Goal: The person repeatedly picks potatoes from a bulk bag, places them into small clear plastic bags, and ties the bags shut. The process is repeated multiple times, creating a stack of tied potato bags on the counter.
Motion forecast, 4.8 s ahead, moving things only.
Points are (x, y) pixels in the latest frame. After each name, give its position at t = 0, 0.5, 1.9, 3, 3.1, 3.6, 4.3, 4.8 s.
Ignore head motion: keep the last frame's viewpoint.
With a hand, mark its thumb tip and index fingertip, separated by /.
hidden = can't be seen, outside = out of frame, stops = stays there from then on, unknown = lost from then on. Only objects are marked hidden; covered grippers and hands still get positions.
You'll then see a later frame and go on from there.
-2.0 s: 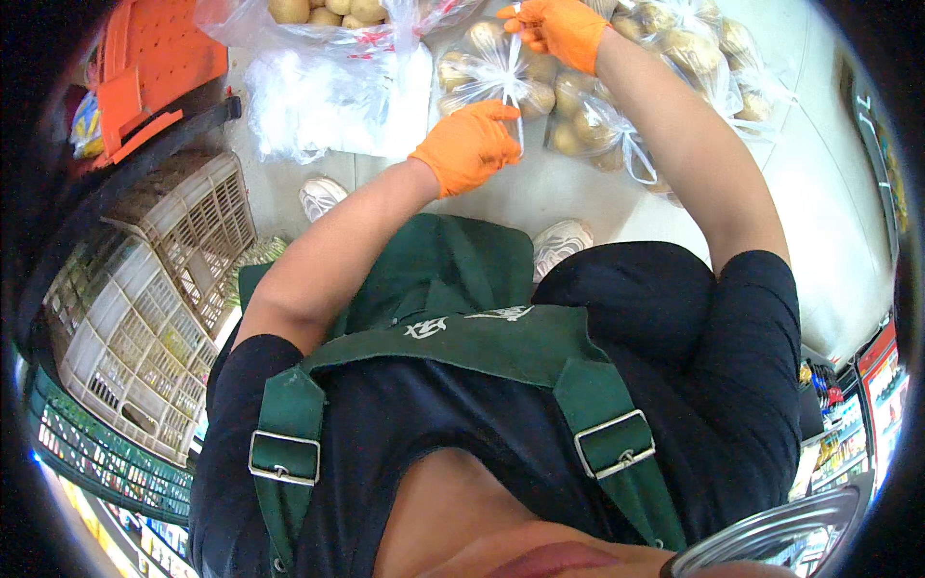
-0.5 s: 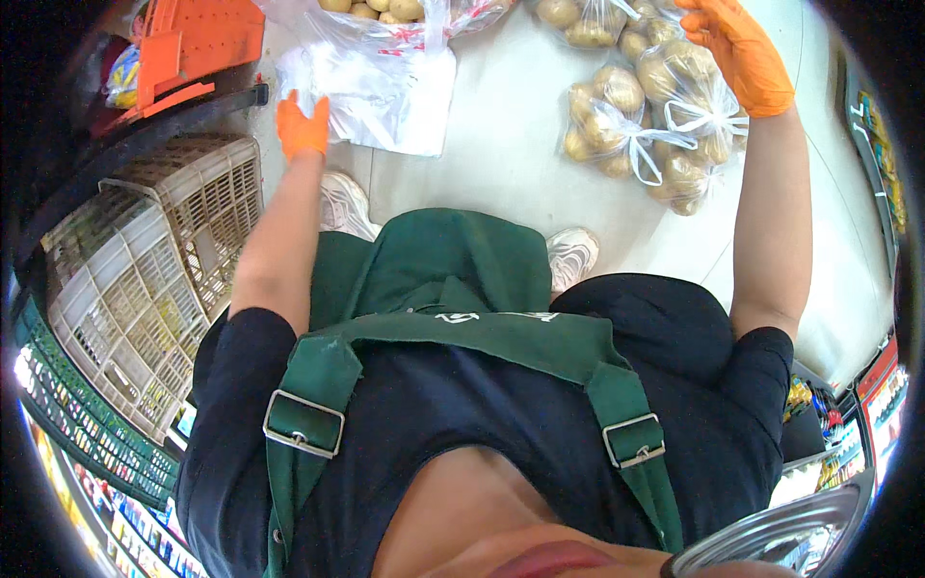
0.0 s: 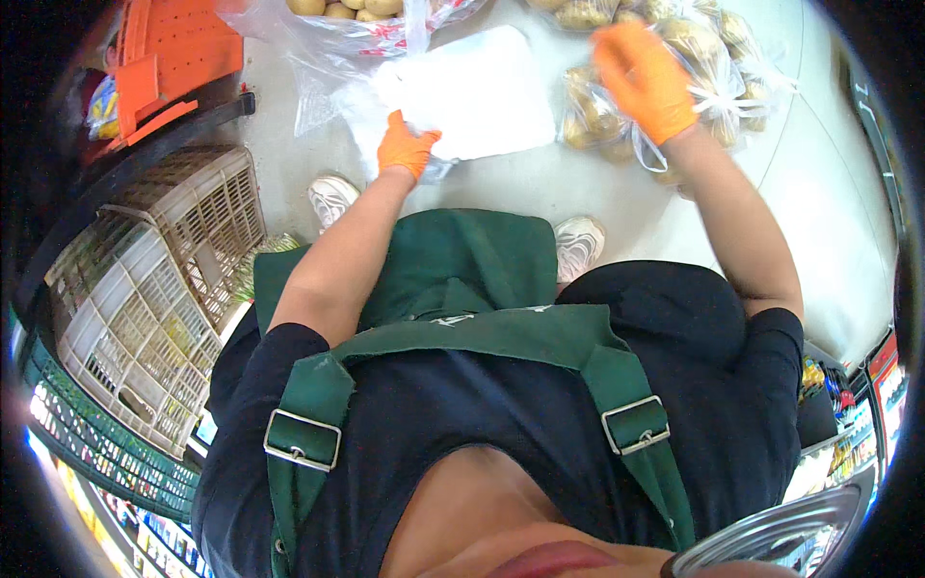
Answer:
stack of empty plastic bags: (451, 104) (516, 111) (394, 135) (390, 142) stops
small clear plastic bag: hidden hidden (538, 99) (446, 81) (479, 106) (533, 94) (554, 124) (555, 123)
left hand: (438, 133)/(397, 112) (505, 128)/(501, 94) (353, 141)/(348, 113) (404, 41)/(388, 33) (483, 90)/(486, 56) (366, 48)/(370, 21) outside outside
right hand: (601, 59)/(602, 48) (525, 109)/(523, 116) (565, 81)/(555, 83) (530, 68)/(533, 25) (522, 75)/(514, 28) (612, 70)/(612, 64) (607, 99)/(603, 84) (604, 95)/(600, 78)

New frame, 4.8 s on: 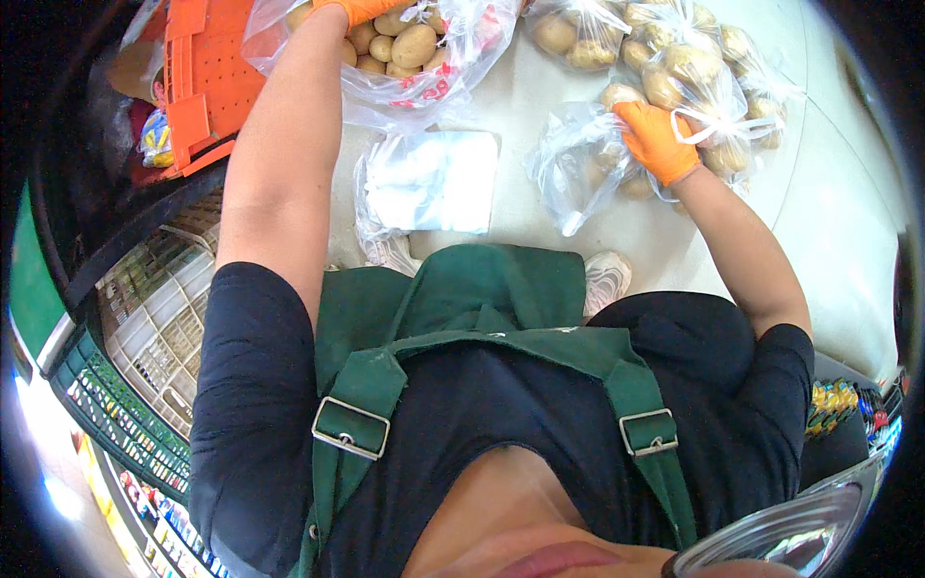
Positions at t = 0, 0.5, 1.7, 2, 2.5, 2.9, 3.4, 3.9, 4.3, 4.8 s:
small clear plastic bag: (578, 162) (554, 133) (519, 135) (522, 135) (516, 138) (527, 166) (522, 129) (528, 124) (548, 129) (544, 132)
pair of potatoes: hidden (391, 11) (515, 124) (517, 126) (513, 134) (504, 126) (492, 116) (500, 109) stops
pair of potatoes: hidden hidden hidden (410, 27) (404, 34) (542, 103) (536, 127) (543, 123) (559, 137) (557, 140)
left hand: (434, 1)/outside outside (436, 29)/outside (452, 37)/outside (431, 51)/(414, 14) (551, 139)/(548, 93) (437, 44)/(422, 25) (437, 67)/(441, 41) (443, 72)/(434, 34) (452, 62)/(446, 44)
right hand: (622, 130)/(616, 114) (594, 89)/(593, 94) (610, 118)/(594, 111) (611, 130)/(591, 120) (613, 124)/(588, 108) (587, 170)/(548, 129) (596, 166)/(559, 139) (597, 156)/(565, 140) (646, 113)/(612, 93) (641, 116)/(605, 98)

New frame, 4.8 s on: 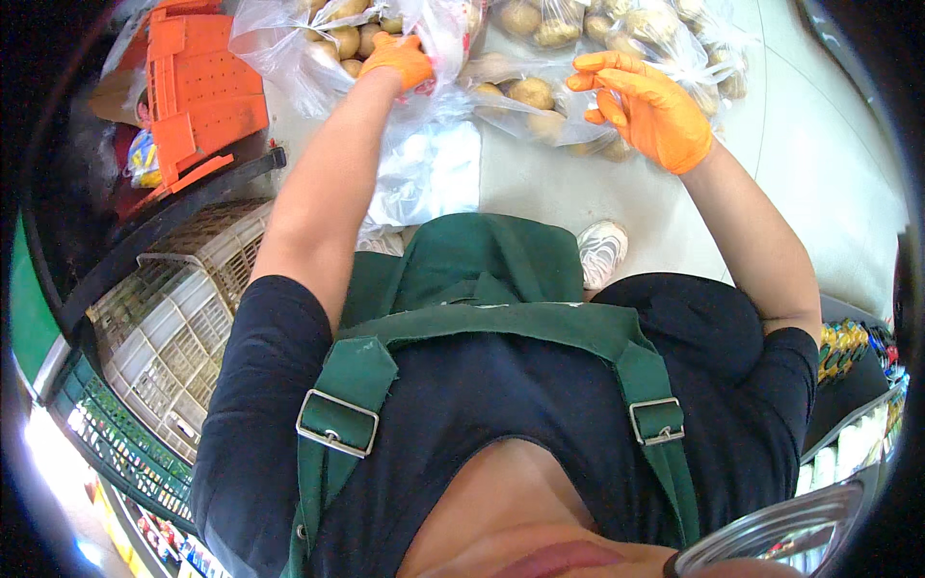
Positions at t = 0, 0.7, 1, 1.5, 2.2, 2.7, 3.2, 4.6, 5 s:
stack of empty plastic bags: (421, 176) (421, 176) (421, 176) (421, 176) (421, 176) (421, 176) (421, 176) (516, 158) (474, 147)
small clear plastic bag: (523, 101) (524, 105) (535, 108) (515, 108) (516, 127) (511, 122) (514, 121) hidden hidden
pair of potatoes: (393, 40) (381, 88) (530, 90) (498, 106) hidden hidden hidden hidden hidden
left hand: (424, 60)/(417, 44) (285, 102)/(404, 34) (546, 102)/(519, 66) (433, 117)/(437, 108) (490, 130)/(496, 111) (506, 185)/(511, 185) (496, 133)/(492, 110) (508, 152)/(507, 144) (431, 171)/(421, 160)
right hand: (610, 73)/(574, 63) (606, 100)/(562, 68) (617, 130)/(571, 56) (594, 116)/(564, 55) (526, 115)/(506, 88) (532, 47)/(518, 51) (531, 81)/(523, 86) (537, 151)/(533, 154) (568, 97)/(559, 97)

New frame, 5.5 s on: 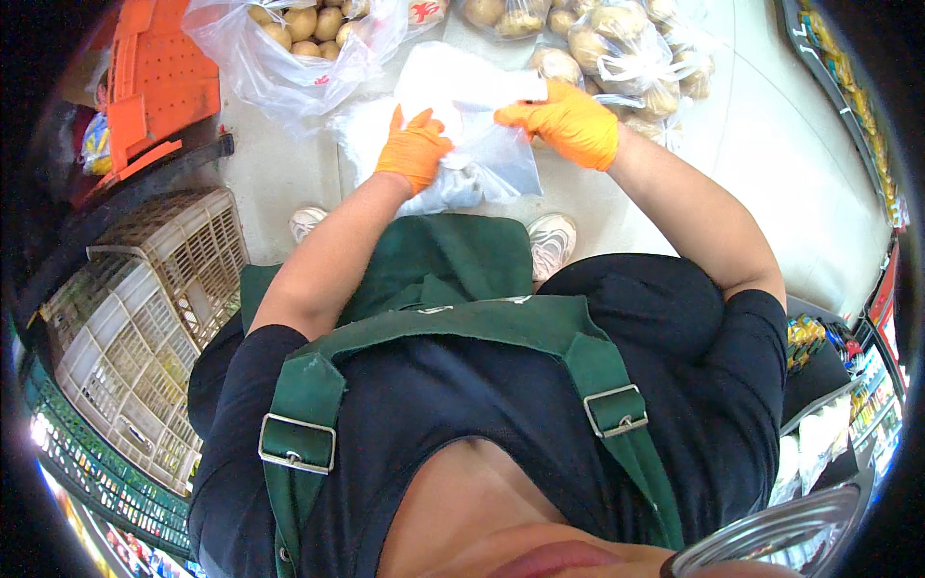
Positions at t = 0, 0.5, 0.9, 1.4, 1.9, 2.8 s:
stack of empty plastic bags: (412, 162) (377, 149) stops
small clear plastic bag: (477, 104) (509, 91) (455, 103) (460, 94) (533, 84) (525, 126)
left hand: (435, 156)/(434, 141) (437, 126)/(442, 100) (490, 117)/(467, 119) (416, 57)/(415, 58) (464, 139)/(481, 113) outside
right hand: (504, 112)/(501, 119) (583, 43)/(543, 37) (501, 93)/(506, 94) (505, 29)/(527, 20) (596, 22)/(579, 27) (556, 67)/(562, 81)

